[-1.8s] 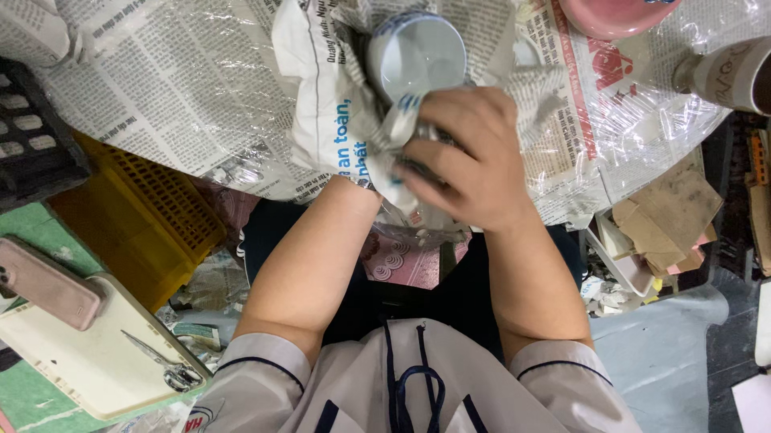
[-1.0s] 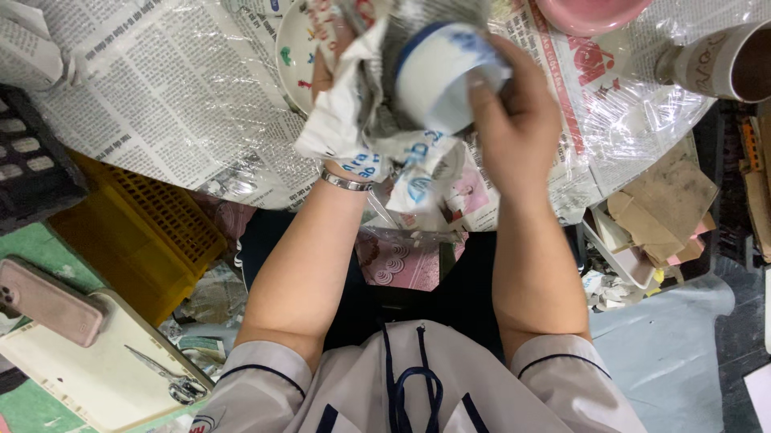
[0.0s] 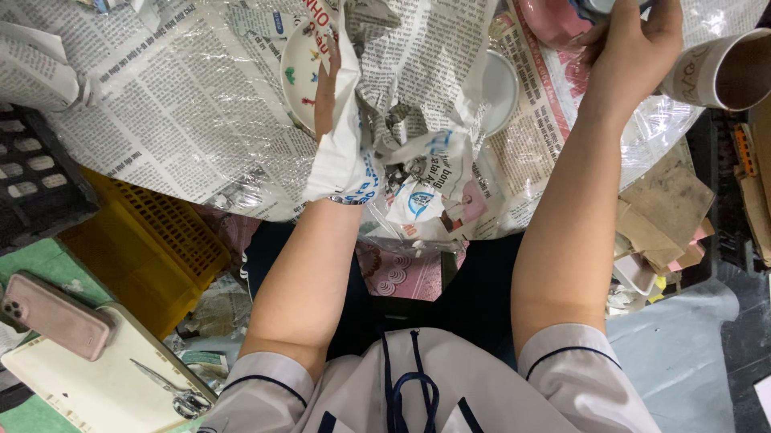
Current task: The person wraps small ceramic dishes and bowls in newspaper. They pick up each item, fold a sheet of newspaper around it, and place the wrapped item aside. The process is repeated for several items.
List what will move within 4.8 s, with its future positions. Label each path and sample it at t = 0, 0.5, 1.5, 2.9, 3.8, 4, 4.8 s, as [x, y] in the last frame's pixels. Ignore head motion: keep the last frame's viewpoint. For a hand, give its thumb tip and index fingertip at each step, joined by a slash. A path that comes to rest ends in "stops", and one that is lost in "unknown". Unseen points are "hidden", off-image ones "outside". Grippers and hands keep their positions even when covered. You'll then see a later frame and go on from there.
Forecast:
crumpled newspaper sheet: [404, 102] [397, 105] [512, 369] [505, 374] [508, 357] [500, 356] [488, 351]
left hand: [303, 107]/[345, 67] [301, 106]/[349, 64] [445, 371]/[477, 338] [484, 363]/[486, 362] [504, 407]/[519, 383] [487, 407]/[518, 375] [432, 357]/[477, 368]
right hand: outside outside [529, 373]/[546, 356] [503, 338]/[575, 334] [550, 313]/[552, 301] [545, 312]/[551, 297] [512, 364]/[502, 352]

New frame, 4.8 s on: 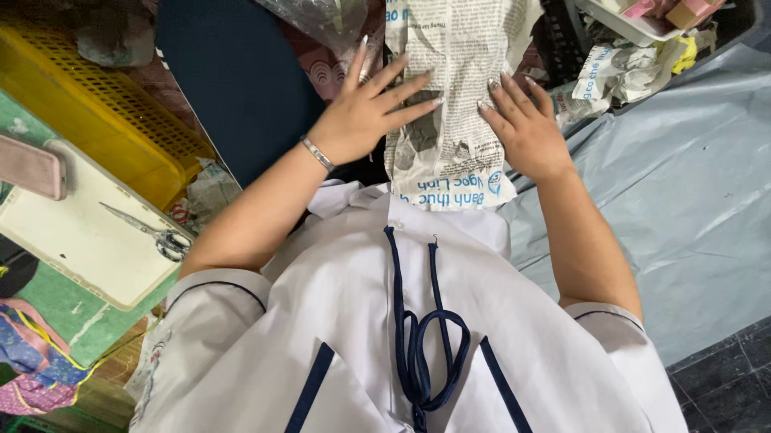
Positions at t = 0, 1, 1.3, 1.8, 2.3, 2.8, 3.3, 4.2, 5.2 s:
crumpled newspaper sheet: [458, 96] [451, 80] [456, 87] [464, 83] [461, 77] [457, 75] [459, 75] [459, 73] [482, 127]
left hand: [389, 114]/[436, 100] [391, 135]/[412, 136] [403, 121]/[397, 123] [411, 107]/[411, 100] [400, 70]/[390, 90] [414, 77]/[392, 56] [474, 120]/[476, 55] [453, 89]/[440, 32] [434, 159]/[468, 157]
right hand: [503, 126]/[485, 110] [490, 155]/[477, 135] [498, 120]/[500, 119] [507, 98]/[507, 89] [520, 77]/[513, 79] [513, 74]/[517, 96] [517, 70]/[522, 74] [477, 100]/[485, 58] [491, 195]/[483, 172]

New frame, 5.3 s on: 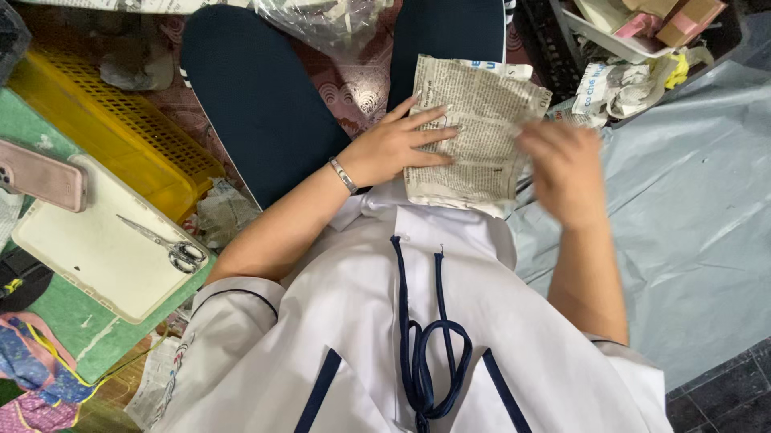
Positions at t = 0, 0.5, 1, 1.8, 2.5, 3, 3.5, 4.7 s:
crumpled newspaper sheet: [472, 135] [475, 114] [452, 100] outside outside outside outside outside
left hand: [420, 159]/[454, 162] [434, 115]/[416, 119] [421, 88]/[409, 78] outside outside outside outside outside
right hand: [521, 163]/[505, 143] [497, 145]/[500, 131] [488, 103]/[506, 85] outside outside outside outside outside

